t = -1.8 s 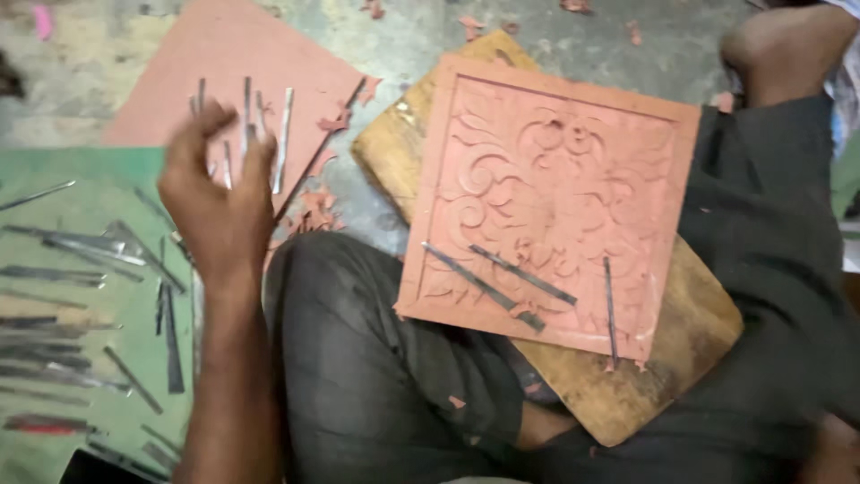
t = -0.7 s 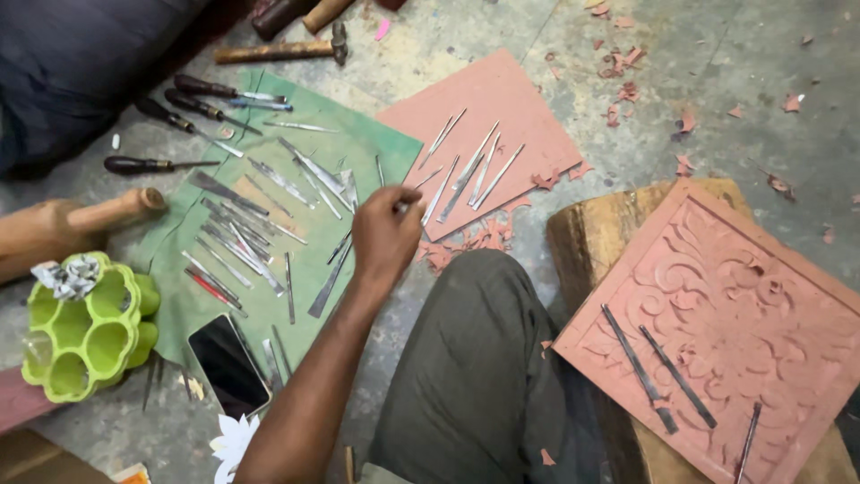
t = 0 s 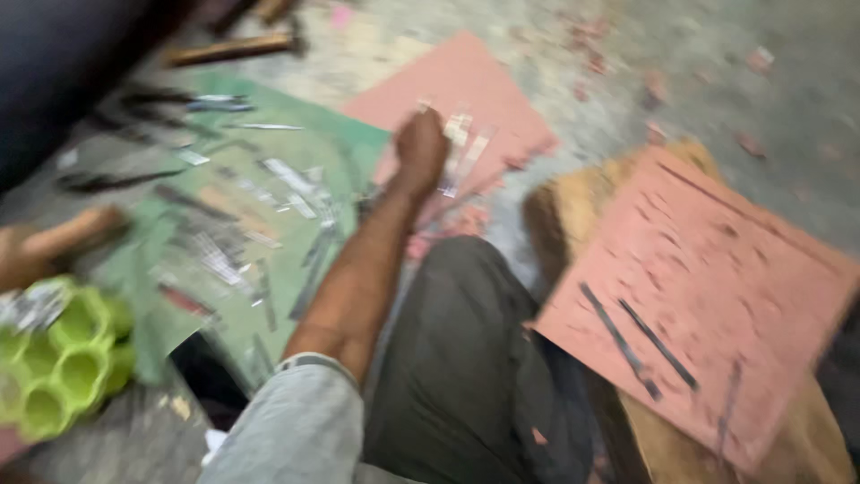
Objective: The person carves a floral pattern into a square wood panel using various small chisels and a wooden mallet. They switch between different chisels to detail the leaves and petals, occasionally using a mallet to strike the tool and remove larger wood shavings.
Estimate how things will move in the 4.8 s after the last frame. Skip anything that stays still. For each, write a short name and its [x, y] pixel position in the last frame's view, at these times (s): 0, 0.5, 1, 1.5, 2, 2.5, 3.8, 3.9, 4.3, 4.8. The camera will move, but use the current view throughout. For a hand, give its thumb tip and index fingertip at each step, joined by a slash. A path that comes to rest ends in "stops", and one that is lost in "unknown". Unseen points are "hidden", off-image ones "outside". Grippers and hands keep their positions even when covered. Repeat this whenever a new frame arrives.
slim steel gouge: hidden hidden [700, 178] [772, 280] [789, 299] [792, 322] [794, 313] [795, 332] [793, 309] hidden
left hand: [434, 132]/[435, 131] [410, 167]/[397, 153] [637, 182]/[640, 163] [728, 323]/[740, 301] [735, 324]/[758, 304] [697, 328]/[775, 325] [727, 327]/[763, 321] [731, 328]/[772, 330] [718, 335]/[757, 325] [712, 337]/[798, 357]
right hand: [712, 202]/[752, 171] outside outside outside outside outside outside outside outside outside

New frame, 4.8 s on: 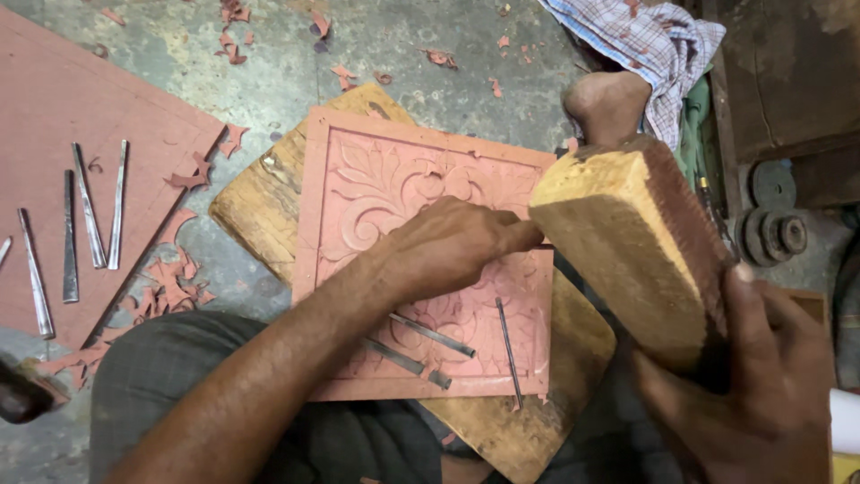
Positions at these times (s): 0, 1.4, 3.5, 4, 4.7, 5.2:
right hand: [639, 364]/[735, 273] [555, 105]/[590, 66] unknown

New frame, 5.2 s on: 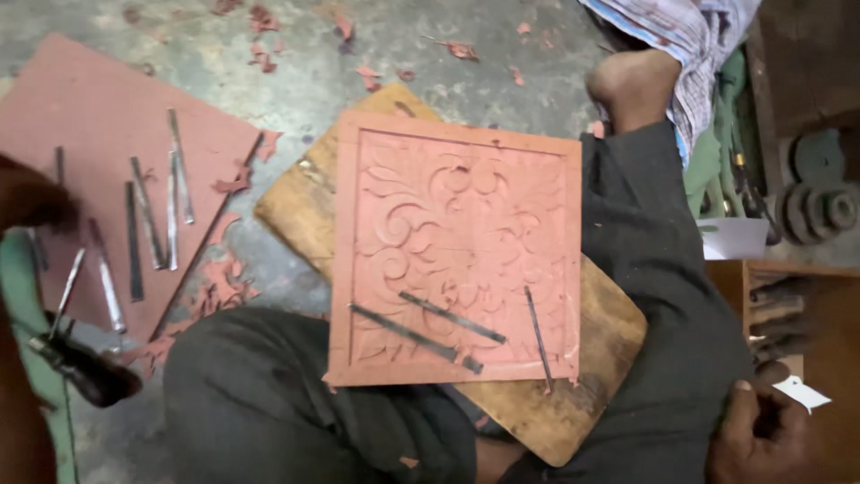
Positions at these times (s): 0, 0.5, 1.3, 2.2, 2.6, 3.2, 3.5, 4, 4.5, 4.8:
small flat-tipped steel chisel: [60, 175] [550, 353] [563, 264] [553, 258] [552, 249] [538, 230] [569, 254] [595, 244] [594, 281] [560, 287]
left hand: [198, 127]/[190, 91] [515, 352]/[533, 338] [367, 142]/[331, 99] [370, 142]/[333, 101] stops
right hand: [732, 381]/[744, 390] [539, 368]/[558, 308] [565, 284]/[571, 270] [560, 281]/[565, 262] [571, 265]/[568, 250] [570, 234]/[566, 226] [584, 268]/[579, 252] [611, 253]/[606, 242] [608, 302]/[610, 283] [568, 324]/[572, 288]

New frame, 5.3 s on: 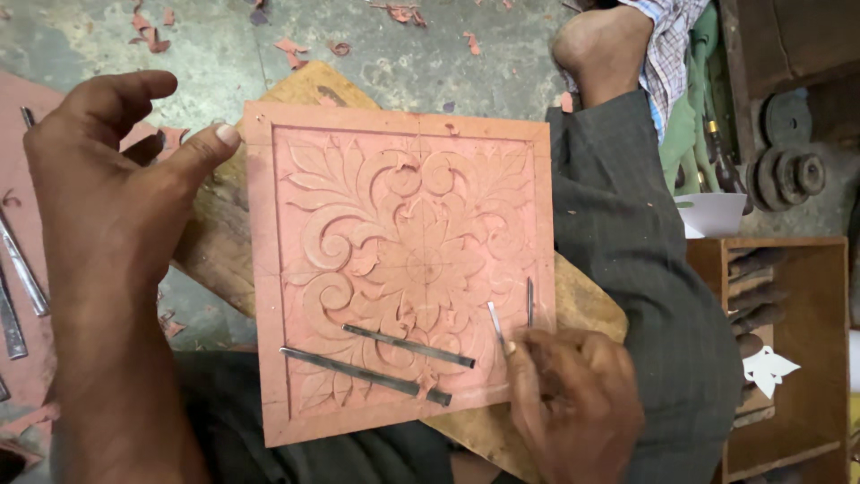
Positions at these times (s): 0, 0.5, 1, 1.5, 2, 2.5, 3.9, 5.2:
small flat-tipped steel chisel: [499, 327] [492, 330] [507, 289] [501, 279] [502, 280] [499, 285] [618, 319] [597, 307]
left hand: [226, 132]/[166, 84] [235, 126]/[174, 78] [236, 133]/[179, 88] [242, 134]/[181, 87] [244, 133]/[182, 86] [244, 135]/[182, 87] [203, 164]/[135, 117] [520, 420]/[513, 409]
right hand: [516, 350]/[530, 331] [509, 346]/[518, 342] [512, 320]/[517, 291] [494, 308]/[501, 281] [498, 296]/[502, 278] [498, 302]/[502, 281] [617, 330]/[619, 329] [598, 329]/[594, 337]

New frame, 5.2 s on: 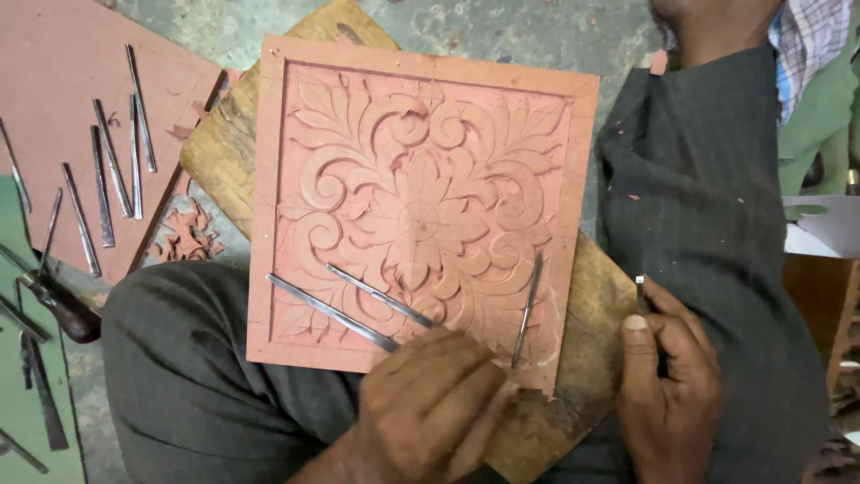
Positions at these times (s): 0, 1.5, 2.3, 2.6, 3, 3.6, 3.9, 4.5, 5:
carved pink square panel: [421, 218] [431, 189] [474, 146] [503, 140] [486, 134] stops
wooden work block: [423, 239] [433, 243] [453, 207] [456, 197] [438, 193] stops
small flat-tipped steel chisel: [641, 298] [634, 289] [613, 302] [574, 323] [600, 318] [505, 264] [491, 257] [486, 255] [484, 242]
thin dark steel chisel: [528, 309] [528, 309] [528, 309] [528, 309] [528, 309] [408, 186] [398, 195] stops
left hand: [502, 384]/[493, 370] [237, 180]/[246, 188] [285, 20]/[294, 71] outside/[356, 3] [428, 200]/[408, 172] [416, 201]/[400, 184] [333, 96]/[302, 71] [333, 88]/[320, 45] [332, 86]/[320, 43]
right hand: [635, 322]/[633, 331] [626, 317]/[622, 322] [607, 329]/[593, 341] [568, 348]/[550, 344] [600, 343]/[600, 333] [526, 300]/[528, 268] [505, 299]/[505, 266] [496, 297]/[491, 262] [501, 278]/[501, 245]

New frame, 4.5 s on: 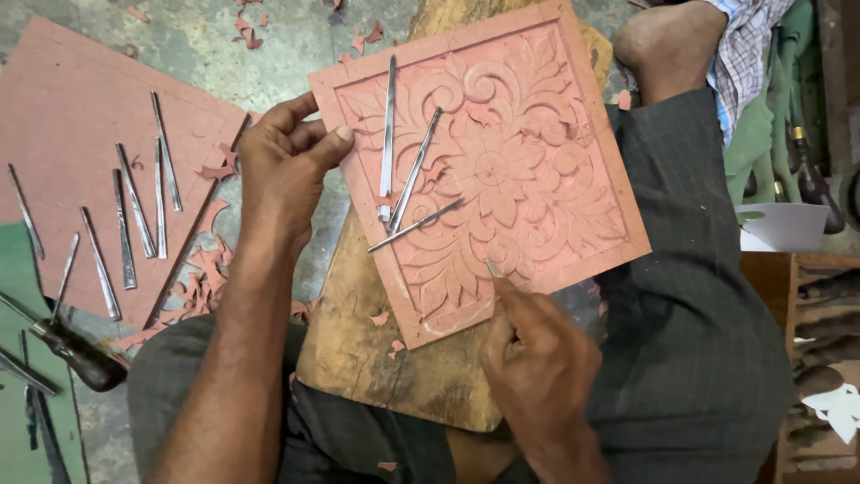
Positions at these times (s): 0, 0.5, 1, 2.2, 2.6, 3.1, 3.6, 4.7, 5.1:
small flat-tipped steel chisel: [494, 274] [495, 263] [502, 272] [499, 272] [497, 271] [485, 263] [493, 275] [483, 258] [533, 260]
left hand: [346, 133]/[331, 96] [345, 132]/[331, 94] [345, 133]/[330, 97] [346, 132]/[331, 95] [346, 133]/[330, 96] [345, 133]/[330, 96] [347, 134]/[331, 96] [346, 133]/[332, 95] [471, 245]/[456, 193]
right hand: [506, 311]/[500, 280] [512, 293]/[511, 265] [529, 295]/[521, 277] [521, 302]/[514, 276] [522, 299]/[511, 276] [496, 286]/[494, 261] [513, 305]/[509, 280] [484, 311]/[488, 263] [552, 303]/[553, 265]

